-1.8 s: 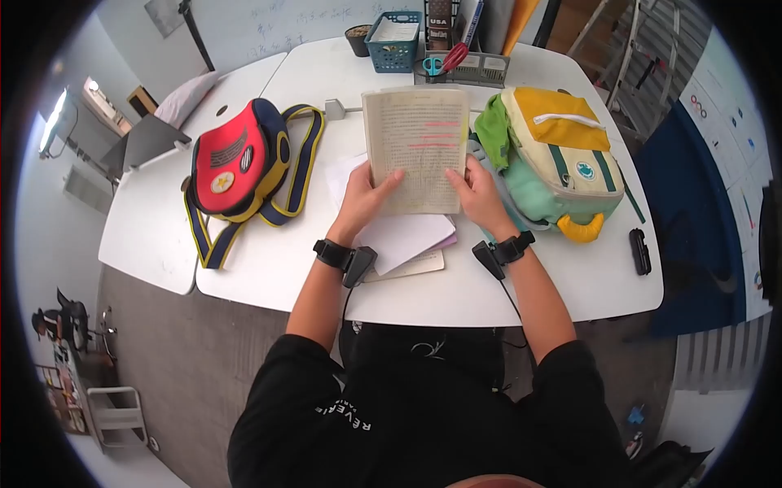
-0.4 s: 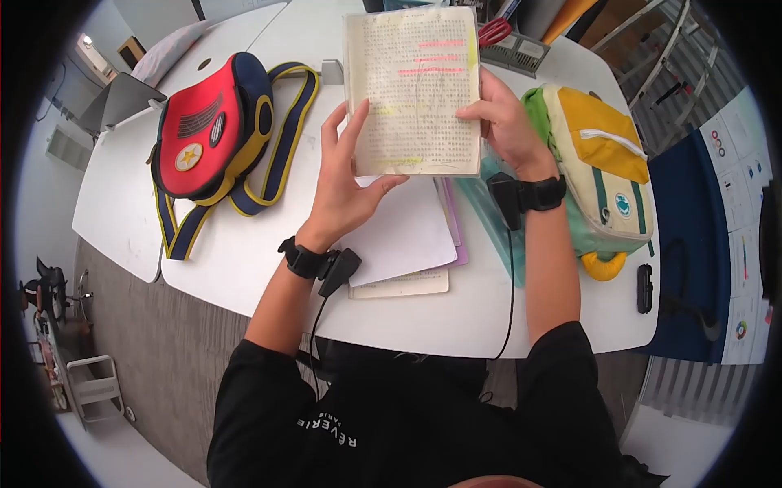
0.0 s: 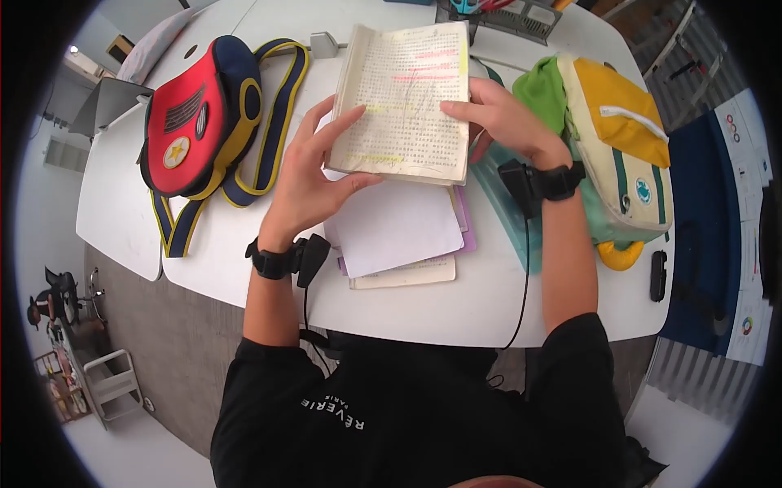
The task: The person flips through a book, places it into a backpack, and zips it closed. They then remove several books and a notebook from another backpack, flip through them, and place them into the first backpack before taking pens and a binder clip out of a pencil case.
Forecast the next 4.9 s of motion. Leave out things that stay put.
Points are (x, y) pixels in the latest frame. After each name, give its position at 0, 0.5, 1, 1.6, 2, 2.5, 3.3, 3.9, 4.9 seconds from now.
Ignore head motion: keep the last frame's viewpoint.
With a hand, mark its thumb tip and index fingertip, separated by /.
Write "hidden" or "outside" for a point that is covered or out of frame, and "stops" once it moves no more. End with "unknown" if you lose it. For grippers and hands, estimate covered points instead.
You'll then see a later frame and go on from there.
worn paperback book with highlighted text: (402, 105) (412, 151) (409, 143) (371, 153) (385, 148) (387, 144) stops
left hand: (374, 181)/(361, 101) (370, 157)/(366, 143) (369, 147)/(376, 147) (336, 138)/(346, 127) (325, 124)/(334, 115) (324, 127)/(336, 115) stops
right hand: (446, 109)/(438, 100) (454, 130)/(471, 136) (444, 107)/(459, 116) (392, 169)/(358, 151) (454, 115)/(410, 85) (439, 105)/(432, 80) (456, 110)/(440, 93) (457, 109)/(443, 92) (453, 102)/(442, 96)

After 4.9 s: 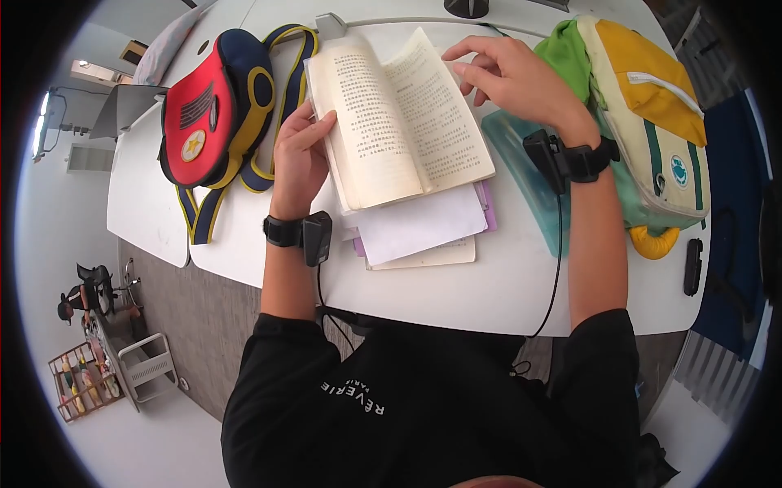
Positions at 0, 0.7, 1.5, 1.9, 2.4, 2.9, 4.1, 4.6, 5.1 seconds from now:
left hand: (328, 113)/(343, 95) (320, 111)/(337, 94) (324, 110)/(334, 91) (328, 110)/(336, 88) (330, 112)/(337, 87) (324, 110)/(330, 85) (336, 110)/(331, 79) (331, 108)/(341, 101) (341, 113)/(344, 104)
right hand: (460, 70)/(450, 65) (476, 73)/(446, 55) (471, 87)/(443, 76) (457, 88)/(442, 78) (457, 76)/(440, 60) (456, 75)/(437, 58) (440, 85)/(407, 49) (411, 133)/(362, 113) (411, 122)/(377, 79)

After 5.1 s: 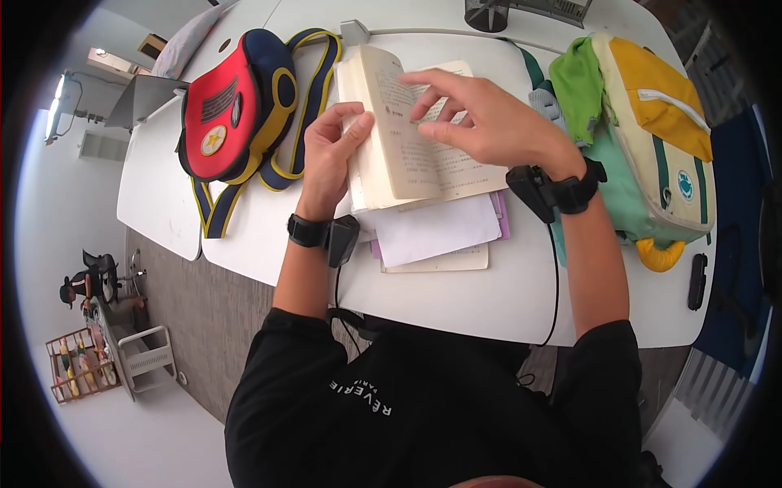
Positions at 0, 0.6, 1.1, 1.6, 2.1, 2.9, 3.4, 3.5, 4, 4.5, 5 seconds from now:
left hand: (366, 117)/(369, 109) (344, 110)/(352, 112) (348, 110)/(355, 113) (347, 109)/(354, 114) (346, 110)/(354, 114) (358, 115)/(342, 82) (356, 116)/(348, 82) (360, 117)/(352, 82) stops
right hand: (434, 129)/(403, 87) (481, 87)/(474, 69) (484, 91)/(471, 70) (484, 95)/(470, 74) (483, 93)/(470, 71) (482, 89)/(468, 70) (483, 79)/(472, 63) (482, 82)/(470, 67) (481, 89)/(468, 72) stops

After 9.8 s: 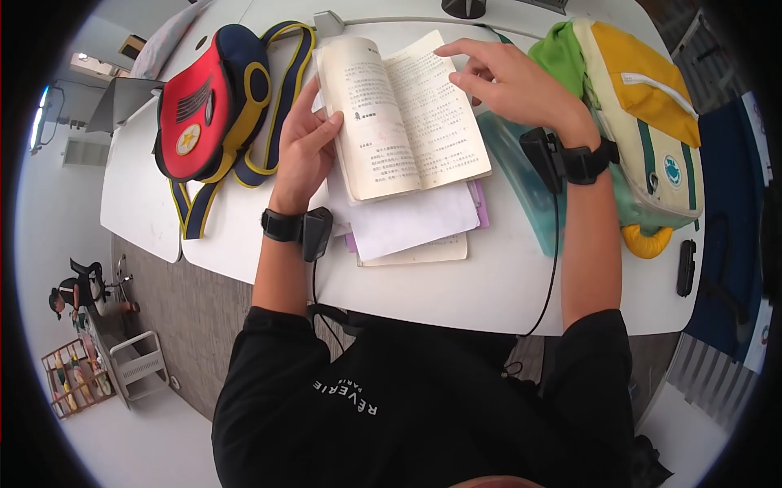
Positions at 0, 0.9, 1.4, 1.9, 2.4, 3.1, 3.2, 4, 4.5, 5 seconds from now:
left hand: (340, 114)/(329, 74) (342, 112)/(330, 73) (341, 113)/(329, 73) (345, 114)/(332, 74) (340, 113)/(327, 74) (340, 109)/(330, 73) (339, 107)/(332, 76) (337, 107)/(347, 90) stops

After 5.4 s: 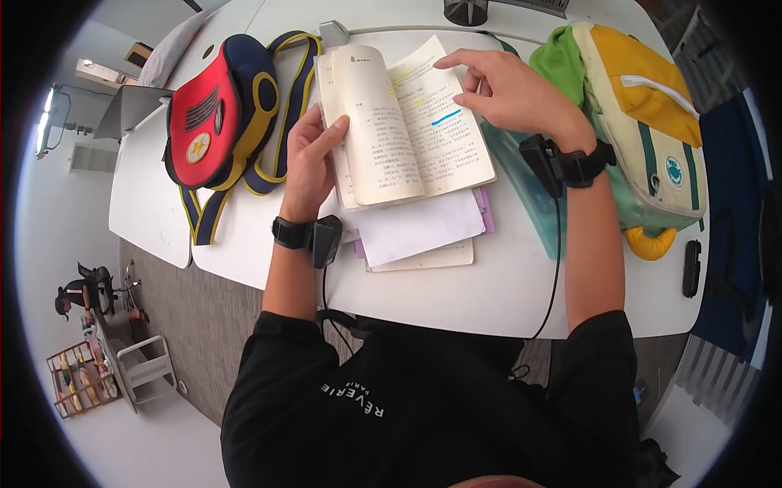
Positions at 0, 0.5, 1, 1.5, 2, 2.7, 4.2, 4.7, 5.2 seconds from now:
left hand: (343, 117)/(352, 100) (344, 120)/(354, 99) (346, 123)/(355, 101) (345, 124)/(354, 100) (345, 125)/(356, 102) (346, 124)/(355, 100) (338, 119)/(354, 101) (327, 113)/(343, 109) (320, 125)/(338, 108)
right hand: (462, 95)/(442, 68) (476, 103)/(448, 83) (461, 96)/(447, 76) (457, 82)/(443, 62) (456, 83)/(439, 57) (461, 89)/(444, 70) (455, 71)/(449, 55) (468, 84)/(490, 95) (472, 82)/(477, 99)

